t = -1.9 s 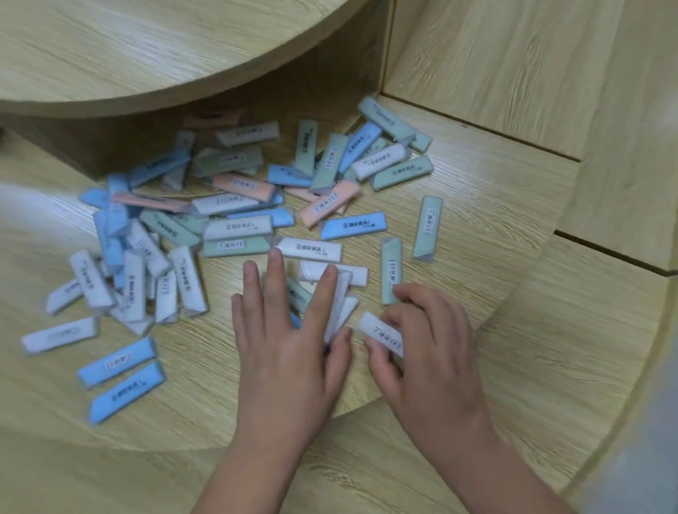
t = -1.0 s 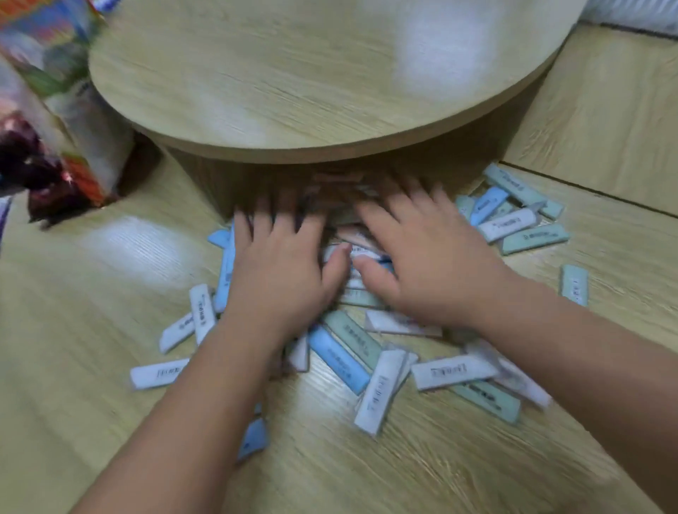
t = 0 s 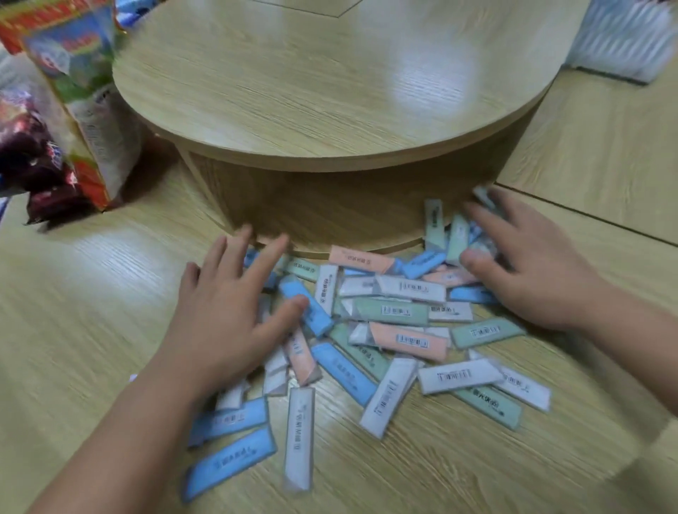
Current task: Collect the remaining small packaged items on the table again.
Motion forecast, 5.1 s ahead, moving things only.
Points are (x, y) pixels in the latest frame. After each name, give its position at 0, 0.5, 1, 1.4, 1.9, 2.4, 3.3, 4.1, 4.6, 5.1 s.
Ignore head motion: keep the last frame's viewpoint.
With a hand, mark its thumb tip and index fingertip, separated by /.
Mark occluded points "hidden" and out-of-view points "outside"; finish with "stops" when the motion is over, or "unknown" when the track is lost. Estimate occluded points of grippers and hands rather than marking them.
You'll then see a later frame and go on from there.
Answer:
bunch of packaged erasers: (355, 307) (373, 320) (357, 316) (360, 319) (361, 315) (356, 304) (347, 301) (349, 283) (362, 268) (374, 248)
left hand: (301, 294)/(285, 232) (346, 295)/(316, 253) (394, 325)/(284, 271) (380, 329)/(316, 291) (394, 350)/(317, 278) (349, 342)/(323, 280) (347, 337)/(326, 297) (346, 316)/(332, 255) (368, 288)/(347, 227) (381, 275)/(377, 197)
right hand: (464, 248)/(466, 203) (423, 280)/(436, 218) (368, 286)/(426, 223) (370, 382)/(391, 248) (366, 345)/(390, 255) (392, 327)/(378, 256) (369, 324)/(380, 281) (336, 306)/(337, 285) (343, 287)/(346, 275) (365, 269)/(354, 234)

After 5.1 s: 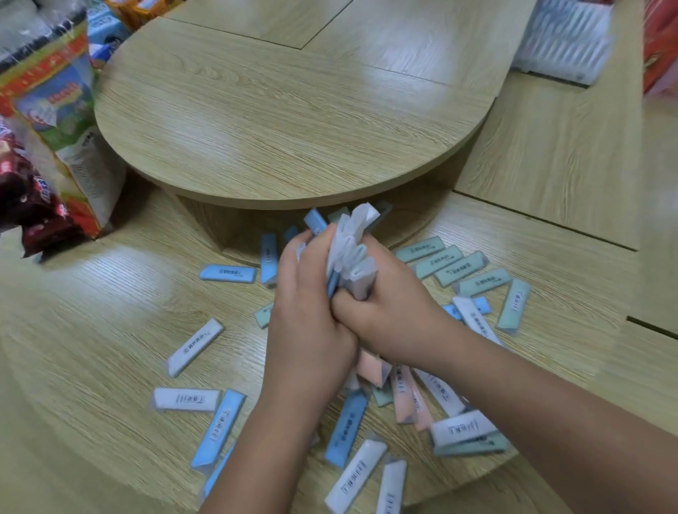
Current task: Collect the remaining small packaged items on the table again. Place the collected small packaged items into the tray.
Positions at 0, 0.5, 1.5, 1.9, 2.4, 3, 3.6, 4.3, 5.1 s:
bunch of packaged erasers: (347, 260) (371, 263) hidden outside outside outside (531, 82) hidden hidden
white packaged eraser: hidden hidden hidden hidden hidden hidden hidden (556, 102) (582, 64)
white packaged eraser: hidden hidden hidden hidden hidden hidden hidden (562, 97) (645, 9)
left hand: (350, 291)/(342, 228) (367, 308)/(371, 247) unknown
right hand: (335, 290)/(325, 261) (366, 295)/(357, 276) unknown

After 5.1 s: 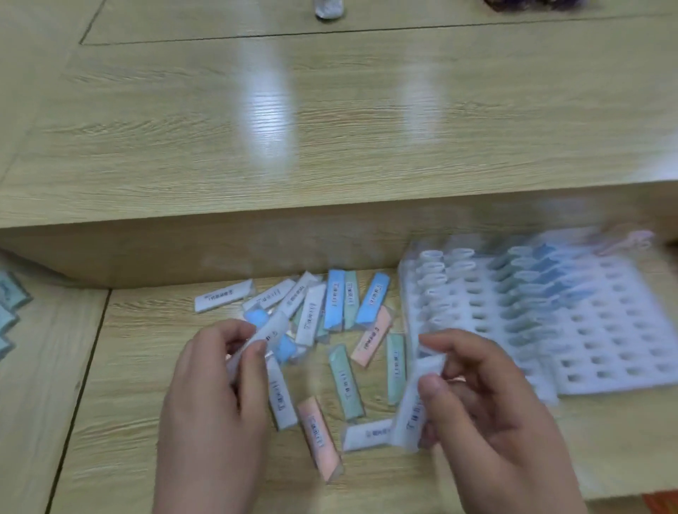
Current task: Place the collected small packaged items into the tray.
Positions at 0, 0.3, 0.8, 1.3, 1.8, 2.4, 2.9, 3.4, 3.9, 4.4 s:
white packaged eraser: (260, 341) (434, 306) (473, 276) (461, 288) hidden hidden hidden hidden hidden hidden
white packaged eraser: (417, 403) (530, 291) (484, 268) (468, 272) hidden hidden hidden hidden hidden hidden
white packaged eraser: (224, 296) (224, 296) (224, 296) (224, 296) (224, 296) (223, 291) (381, 278) (489, 309) (487, 314) hidden
white packaged eraser: (310, 314) (310, 314) (310, 314) (310, 314) (310, 314) (309, 291) (522, 290) (485, 295) (479, 297) hidden
left hand: (260, 337)/(261, 332) (422, 321)/(422, 290) (472, 292)/(472, 278) (442, 320)/(461, 290) (430, 321)/(433, 300) (217, 304)/(212, 296) (395, 298)/(393, 282) (484, 320)/(481, 311) (468, 322)/(481, 313) (452, 336)/(455, 338)
right hand: (418, 385)/(422, 341) (544, 284)/(555, 270) (485, 274)/(491, 262) (487, 291)/(483, 286) (476, 288)/(451, 267) (287, 284)/(302, 275) (562, 276)/(548, 242) (505, 297)/(494, 283) (501, 299)/(491, 282) (532, 336)/(483, 287)

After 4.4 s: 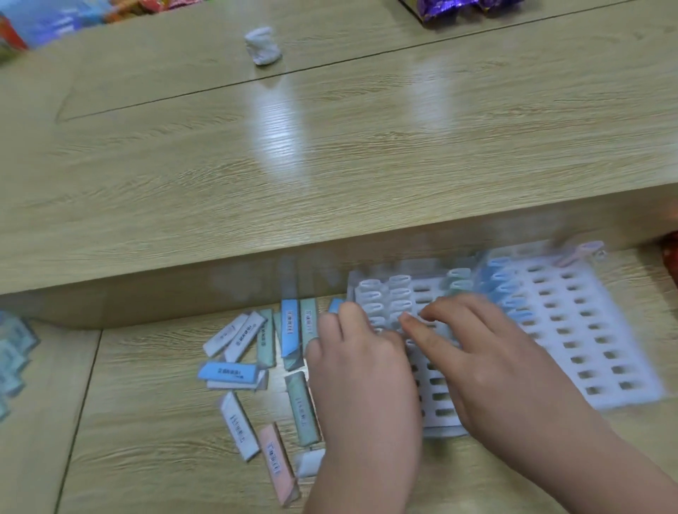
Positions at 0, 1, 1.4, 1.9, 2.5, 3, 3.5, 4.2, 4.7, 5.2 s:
white packaged eraser: (226, 334) (216, 328) (166, 337) (373, 404) (403, 372) (405, 374) (409, 375) hidden hidden hidden
white packaged eraser: (245, 336) (240, 349) (223, 346) (444, 328) (414, 355) (411, 351) hidden hidden hidden hidden
white packaged eraser: (235, 383) (235, 383) (235, 383) (235, 383) (235, 383) (235, 383) (235, 383) (245, 374) (211, 374) (398, 422)
white packaged eraser: (239, 425) (239, 425) (239, 425) (239, 425) (239, 425) (239, 425) (239, 425) (234, 401) (257, 420) (438, 402)
left hand: (394, 364)/(394, 367) (205, 330)/(206, 326) (171, 340)/(175, 341) (386, 421)/(384, 398) (411, 377)/(414, 363) (403, 380)/(414, 374) (414, 401)/(414, 375) (222, 382)/(234, 364) (212, 383)/(214, 389) (407, 438)/(406, 420)
right hand: (471, 362)/(420, 314) (258, 355)/(251, 346) (244, 328)/(227, 323) (448, 342)/(456, 306) (438, 378)/(434, 370) (441, 376)/(423, 360) (454, 373)/(418, 342) (227, 430)/(239, 408) (243, 451)/(236, 415) (451, 415)/(440, 392)

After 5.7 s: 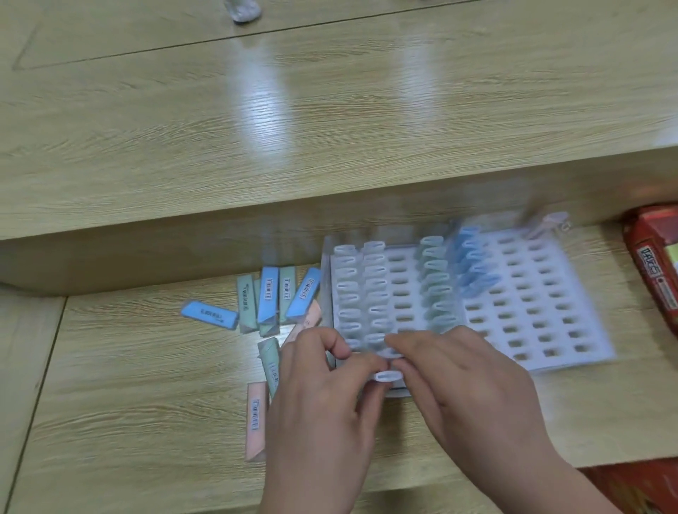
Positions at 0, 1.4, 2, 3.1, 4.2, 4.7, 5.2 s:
pink packaged eraser: (256, 421) (212, 390) (384, 363) (560, 228) (551, 232) stops
green packaged eraser: (270, 364) (233, 359) (557, 380) (609, 317) (516, 300) (504, 337) (464, 346)
left hand: (393, 388)/(392, 373) (230, 386)/(212, 400) (396, 407)/(369, 348) (538, 239)/(555, 215) (359, 296)/(361, 276) (356, 340)/(347, 293) (353, 340)/(353, 298)
right hand: (402, 359)/(392, 335) (227, 359)/(233, 347) (571, 397)/(576, 343) (625, 334)/(609, 312) (530, 309)/(533, 286) (531, 345)/(530, 324) (480, 353)/(469, 331)

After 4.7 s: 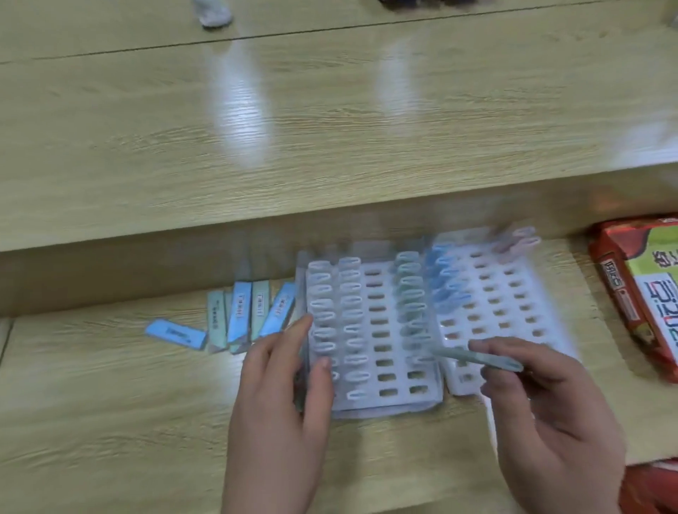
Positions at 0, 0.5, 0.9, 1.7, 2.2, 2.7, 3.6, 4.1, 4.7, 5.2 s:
green packaged eraser: (477, 358) (439, 365) (431, 374) hidden hidden hidden hidden hidden hidden hidden
white packaged eraser: hidden hidden hidden (412, 380) (394, 295) (372, 261) stops
green packaged eraser: (216, 319) (216, 319) (216, 319) (216, 319) (216, 319) (216, 319) (216, 319) (189, 335) (180, 345) (358, 317)
green packaged eraser: hidden hidden hidden hidden hidden hidden hidden (208, 315) (221, 377) (450, 351)
blue packaged eraser: (176, 333) (176, 333) (176, 333) (176, 333) (176, 333) (176, 333) (167, 331) (128, 350) stops
left hand: (328, 364)/(320, 313) (326, 363)/(326, 318) (373, 384)/(360, 339) (345, 410)/(351, 365) (352, 402)/(358, 377) (342, 400)/(353, 374) (205, 353)/(197, 326) (202, 369)/(183, 344) (178, 362)/(169, 332) (330, 330)/(307, 277)
right hand: (503, 366)/(502, 346) (455, 372)/(444, 349) (420, 381)/(446, 349) (436, 378)/(438, 368) (417, 274)/(417, 265) (380, 254)/(379, 241) (255, 327)/(251, 297) (206, 334)/(231, 298) (231, 412)/(248, 389) (490, 355)/(463, 329)

